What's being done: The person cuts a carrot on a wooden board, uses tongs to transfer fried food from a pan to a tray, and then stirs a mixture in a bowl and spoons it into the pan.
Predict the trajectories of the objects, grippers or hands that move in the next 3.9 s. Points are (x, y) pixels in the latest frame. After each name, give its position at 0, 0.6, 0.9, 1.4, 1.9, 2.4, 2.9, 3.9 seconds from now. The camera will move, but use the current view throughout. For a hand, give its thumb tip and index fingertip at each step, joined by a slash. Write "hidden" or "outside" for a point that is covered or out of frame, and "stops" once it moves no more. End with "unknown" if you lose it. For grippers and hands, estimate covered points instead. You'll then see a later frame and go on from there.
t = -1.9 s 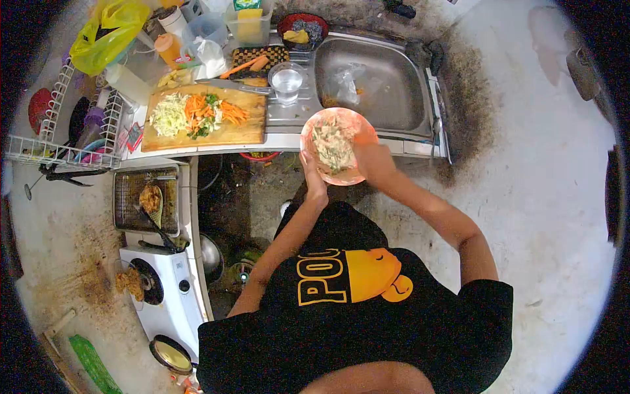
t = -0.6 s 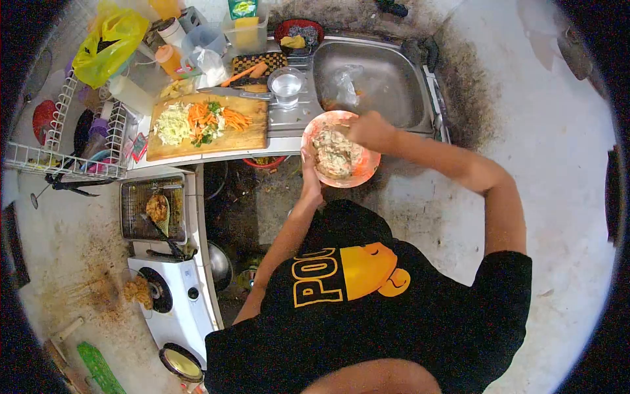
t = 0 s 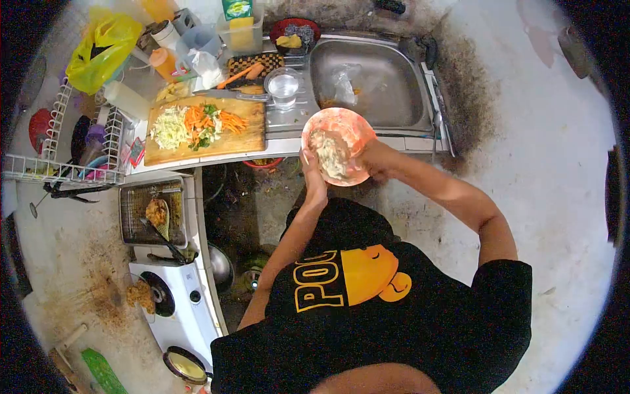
metal spoon: (350, 162) (351, 162) (338, 159) (339, 134) (343, 162) (342, 135) (334, 159) (353, 151)
right hand: (356, 162)/(364, 164) (362, 170)/(366, 168) (346, 174)/(348, 171) (355, 141)/(354, 137) (355, 166)/(355, 160) (353, 147)/(353, 146) (342, 165)/(343, 162) (361, 165)/(363, 166)

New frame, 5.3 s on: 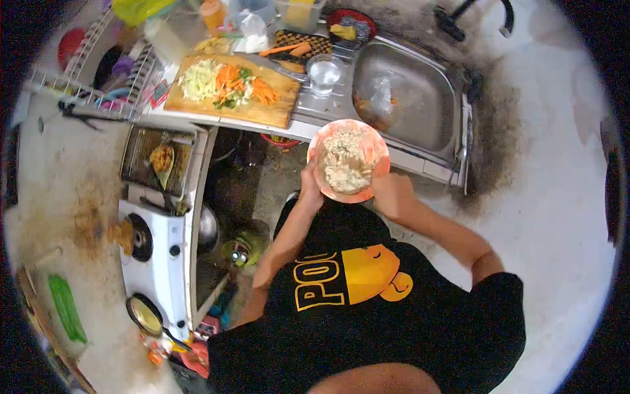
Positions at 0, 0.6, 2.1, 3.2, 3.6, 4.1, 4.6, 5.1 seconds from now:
orange patterned bowl: (348, 161) (261, 218) (171, 367) (155, 358) (158, 362) (160, 364) (165, 370) (169, 373)
metal spoon: (366, 173) (284, 227) (168, 362) (133, 318) (136, 317) (135, 316) (135, 311) (134, 310)
left hand: (314, 152)/(325, 147) (233, 245)/(240, 228) (176, 384)/(176, 371) (161, 373)/(161, 362) (164, 378)/(163, 367) (168, 381)/(166, 369) (173, 386)/(172, 376) (176, 389)/(176, 378)
right hand: (377, 192)/(379, 191) (303, 218)/(287, 220) (164, 359)/(168, 358) (133, 316)/(133, 314) (140, 316)/(140, 314) (138, 315)/(137, 313) (135, 310)/(137, 307) (135, 309)/(136, 307)

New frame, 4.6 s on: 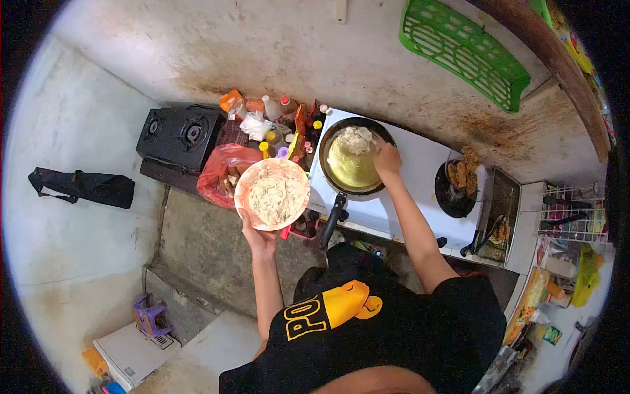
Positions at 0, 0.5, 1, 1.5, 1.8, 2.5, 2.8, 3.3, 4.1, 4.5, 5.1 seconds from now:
orange patterned bowl: (273, 193) (266, 201) (264, 206) (252, 203) (250, 202) (316, 209) (316, 208) (301, 191) (258, 209) (254, 213) (249, 221)
metal spoon: (372, 144) (377, 146) (378, 144) (367, 141) (377, 151) (319, 234) (311, 242) (345, 180) stops
left hand: (240, 210)/(253, 198) (234, 218)/(250, 206) (232, 222)/(249, 208) (219, 216)/(237, 205) (214, 212)/(230, 201) (271, 201)/(294, 190) (278, 197)/(294, 186) (265, 187)/(285, 183) (224, 217)/(240, 205) (218, 221)/(235, 207) (213, 231)/(230, 217)
right hand: (378, 150)/(379, 152) (382, 154)/(382, 153) (384, 153)/(384, 154) (369, 149)/(370, 149) (383, 167)/(382, 161) (329, 251)/(324, 235) (321, 249)/(316, 240) (353, 192)/(352, 183) (352, 185)/(351, 179) (353, 179)/(352, 172) (349, 183)/(349, 179)

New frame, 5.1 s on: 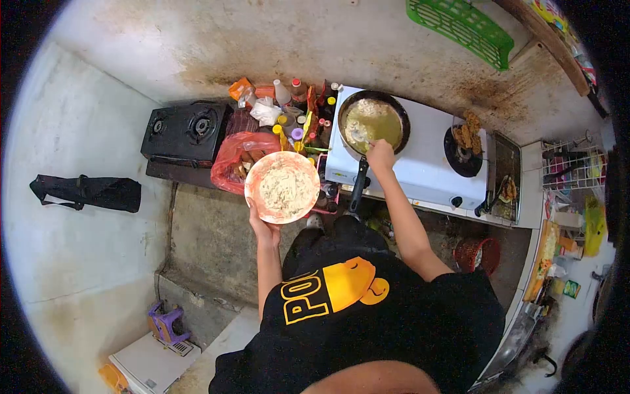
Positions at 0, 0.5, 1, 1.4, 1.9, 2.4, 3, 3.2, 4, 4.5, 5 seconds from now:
orange patterned bowl: (282, 187) (278, 193) (303, 175) (332, 166) (340, 168) (340, 167) (340, 152) (324, 161) (298, 178) (294, 180) (290, 185)
metal spoon: (366, 140) (376, 137) (368, 134) (348, 189) (356, 193) (344, 199) (394, 139) (393, 143) (395, 147) (393, 142) (402, 147)
left hand: (247, 199)/(261, 187) (242, 206)/(257, 193) (266, 184)/(280, 173) (289, 164)/(309, 154) (298, 161)/(314, 153) (312, 166)/(308, 157) (305, 151)/(313, 142) (289, 164)/(303, 158) (265, 186)/(279, 177) (261, 190)/(275, 180) (257, 198)/(270, 185)
right hand: (371, 146)/(370, 142) (381, 143)/(380, 140) (385, 147)/(378, 142) (365, 199)/(353, 187) (385, 200)/(367, 189) (354, 209)/(346, 203) (409, 156)/(402, 146) (401, 152)/(398, 146) (402, 154)/(401, 152) (399, 144)/(400, 144) (410, 151)/(412, 153)

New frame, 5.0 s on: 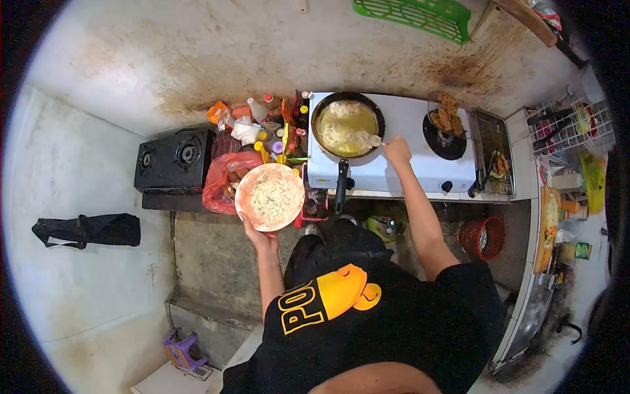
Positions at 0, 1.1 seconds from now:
metal spoon: (378, 142) (344, 134)
right hand: (387, 144)/(389, 146) (353, 133)/(353, 134)

